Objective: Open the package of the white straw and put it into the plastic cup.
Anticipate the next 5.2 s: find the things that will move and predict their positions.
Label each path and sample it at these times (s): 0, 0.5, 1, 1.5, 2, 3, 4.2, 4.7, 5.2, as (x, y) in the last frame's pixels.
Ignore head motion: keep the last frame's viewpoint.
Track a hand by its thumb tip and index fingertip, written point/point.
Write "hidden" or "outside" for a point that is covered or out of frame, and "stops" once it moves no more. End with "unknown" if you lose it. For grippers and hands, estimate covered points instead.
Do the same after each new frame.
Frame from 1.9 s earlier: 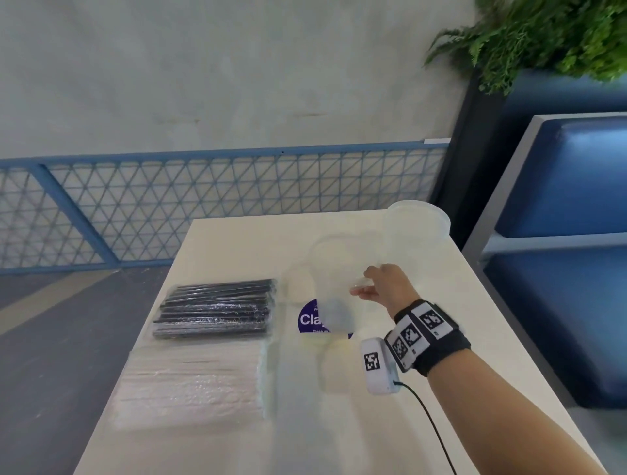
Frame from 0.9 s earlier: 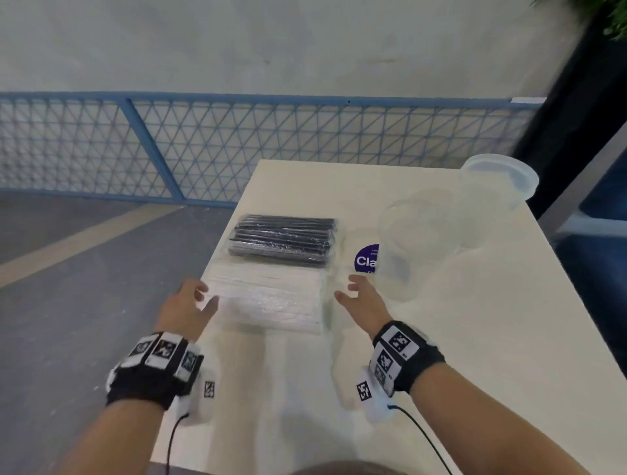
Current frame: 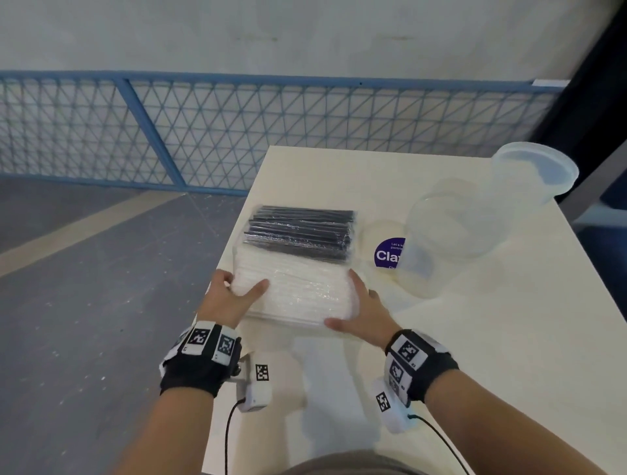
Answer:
plastic package of white straws: (295, 286) (360, 245) (402, 301) (405, 299) (400, 290) (400, 296) (380, 272) (382, 272) (386, 285)
left hand: (266, 280)/(236, 279) (370, 263)/(339, 230) (413, 304)/(381, 255) (414, 286)/(389, 248) (405, 278)/(377, 238) (404, 291)/(377, 249) (395, 275)/(353, 228) (408, 280)/(356, 231) (408, 281)/(369, 234)
right hand: (321, 319)/(351, 270) (355, 282)/(378, 229) (409, 291)/(427, 253) (462, 263)/(469, 255) (464, 253)/(468, 251) (476, 187)/(483, 192) (384, 241)/(372, 216) (376, 254)/(366, 227) (383, 257)/(366, 234)

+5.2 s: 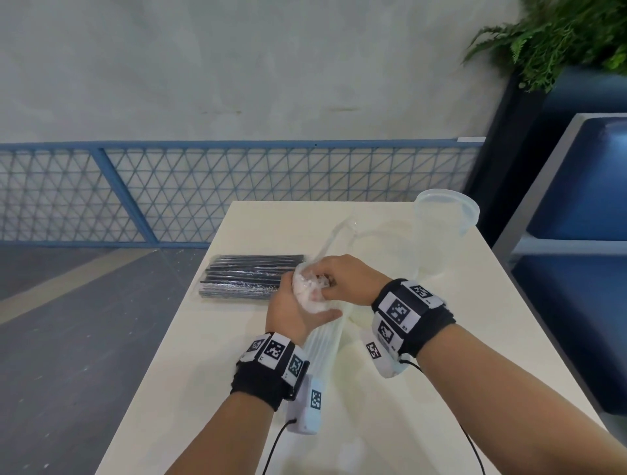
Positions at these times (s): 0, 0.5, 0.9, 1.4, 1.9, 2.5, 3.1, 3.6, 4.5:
plastic package of white straws: (319, 318) (322, 313) (322, 309) (319, 311) (317, 310) (321, 308) (316, 302) (318, 298) (309, 290)
bunch of white straws: hidden hidden (331, 260) (321, 270) (336, 245) (345, 222) (412, 204) (414, 206) (407, 265)
left hand: (339, 313)/(305, 274) (340, 308)/(299, 274) (336, 306)/(298, 272) (339, 306)/(298, 273) (338, 307)/(299, 274) (340, 302)/(306, 269) (329, 294)/(293, 265) (331, 289)/(293, 261) (323, 292)/(292, 255)
right hand: (313, 292)/(300, 274) (316, 268)/(314, 268) (321, 251)/(333, 237) (306, 260)/(321, 250) (332, 211)/(345, 212) (312, 247)/(321, 248) (386, 198)/(385, 205) (389, 213)/(403, 208) (333, 246)/(333, 235)

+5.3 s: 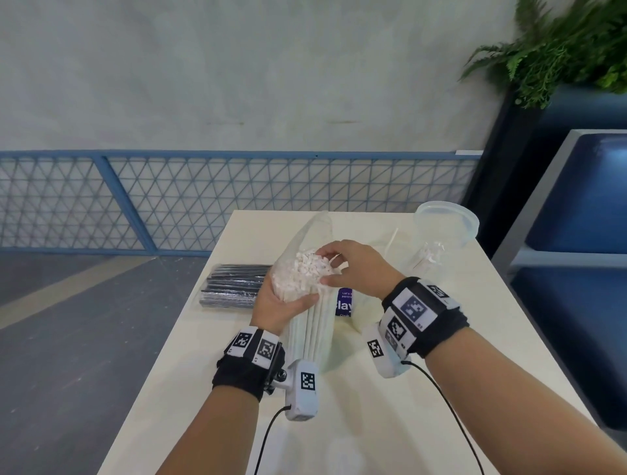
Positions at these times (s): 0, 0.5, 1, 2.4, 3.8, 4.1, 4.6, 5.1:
plastic package of white straws: (308, 306) (309, 307) (307, 303) (310, 305) (317, 306) (318, 306) stops
bunch of white straws: hidden hidden hidden hidden (336, 291) (338, 281) (348, 266) (353, 254)
left hand: (317, 297)/(296, 263) (323, 296)/(296, 264) (317, 289)/(289, 263) (321, 300)/(297, 269) (327, 299)/(302, 269) (323, 300)/(302, 269) (335, 303)/(310, 270) (331, 302)/(310, 271)
right hand: (318, 279)/(315, 252) (322, 286)/(329, 265) (334, 292)/(325, 273) (316, 263)/(312, 243) (337, 235)/(337, 236) (330, 250)/(352, 228) (332, 238)/(346, 231) (333, 236)/(356, 217)

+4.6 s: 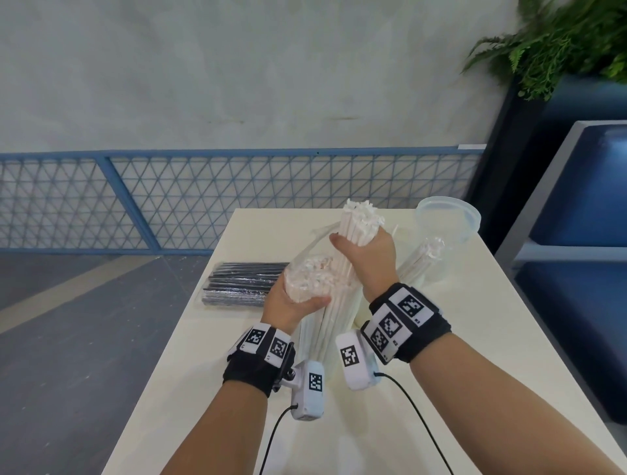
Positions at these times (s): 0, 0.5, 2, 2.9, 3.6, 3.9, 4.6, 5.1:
plastic package of white straws: (319, 304) (323, 304) (320, 300) (325, 297) (333, 295) stops
bunch of white straws: (347, 262) (352, 251) (431, 192) (441, 202) (396, 255) stops
left hand: (334, 299)/(309, 267) (331, 298)/(310, 268) (330, 285)/(301, 264) (326, 277)/(300, 260) (338, 281)/(311, 259) (333, 283)/(310, 260) (337, 289)/(315, 261) (337, 292)/(310, 258)
right hand: (331, 235)/(345, 227) (331, 233)/(355, 213) (407, 179)/(413, 183) (410, 194)/(427, 191) (395, 226)/(400, 212) (399, 251)/(411, 224) (350, 241)/(341, 241) (344, 279)/(346, 240)

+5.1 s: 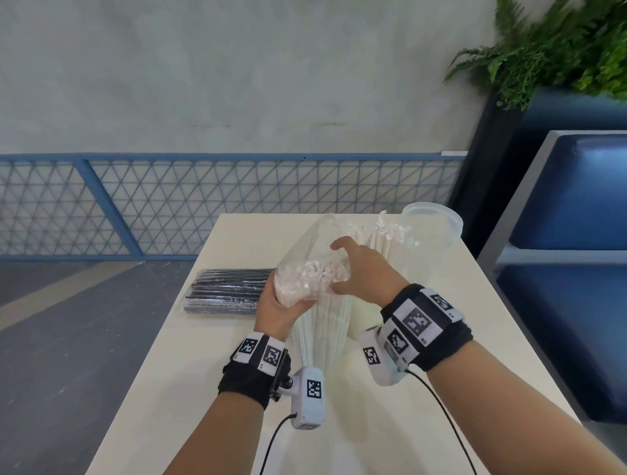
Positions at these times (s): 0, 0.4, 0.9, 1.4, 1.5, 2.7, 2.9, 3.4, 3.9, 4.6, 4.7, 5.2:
plastic package of white straws: (316, 304) (311, 304) (293, 308) (289, 309) (290, 309) (299, 304) (304, 302) (308, 300) (312, 306) stops
bunch of white straws: hidden hidden hidden hidden hidden (319, 288) (327, 272) (330, 263) (384, 216) (449, 182) (421, 197) (376, 271)
left hand: (323, 299)/(295, 265) (320, 306)/(291, 265) (302, 310)/(276, 269) (294, 312)/(283, 284) (295, 313)/(282, 283) (311, 303)/(286, 274) (312, 300)/(288, 276) (315, 298)/(297, 280) (319, 301)/(300, 279) (315, 297)/(297, 279) (316, 297)/(297, 279) (322, 301)/(303, 279)
right hand: (329, 286)/(332, 247) (331, 283)/(327, 246) (323, 280)/(313, 272) (299, 285)/(299, 262) (297, 290)/(296, 260) (308, 254)/(316, 245) (326, 229)/(327, 229) (312, 267)/(315, 258) (376, 205)/(373, 212) (440, 167)/(446, 163) (407, 189)/(415, 183) (375, 242)/(371, 242)

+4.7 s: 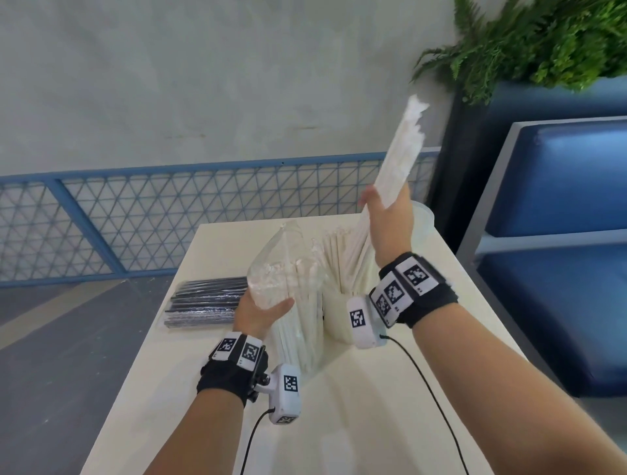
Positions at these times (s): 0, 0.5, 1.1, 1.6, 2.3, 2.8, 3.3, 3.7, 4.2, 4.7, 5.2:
plastic package of white straws: (292, 308) (289, 307) (276, 313) (278, 315) (283, 320) (280, 319) (286, 318) (285, 312) stops
bunch of white straws: (384, 194) (350, 269) hidden hidden hidden hidden hidden hidden hidden hidden hidden
bunch of white straws: hidden hidden hidden hidden (293, 306) (296, 305) (302, 297) (325, 257) (341, 244) (383, 212) (349, 252)
left hand: (293, 300)/(274, 283) (296, 303)/(279, 283) (287, 311)/(268, 285) (283, 313)/(268, 288) (285, 322)/(271, 286) (292, 312)/(273, 285) (289, 312)/(277, 289) (299, 310)/(281, 296) (298, 307)/(283, 289) (286, 300)/(268, 288) (286, 300)/(272, 286)
right hand: (370, 188)/(378, 181) (347, 241)/(343, 242) (284, 274)/(284, 256) (281, 298)/(281, 266) (267, 309)/(273, 289) (276, 288)/(276, 281) (280, 275)/(279, 270) (319, 209)/(322, 214) (332, 224)/(331, 223) (386, 187)/(390, 186) (334, 236)/(345, 233)

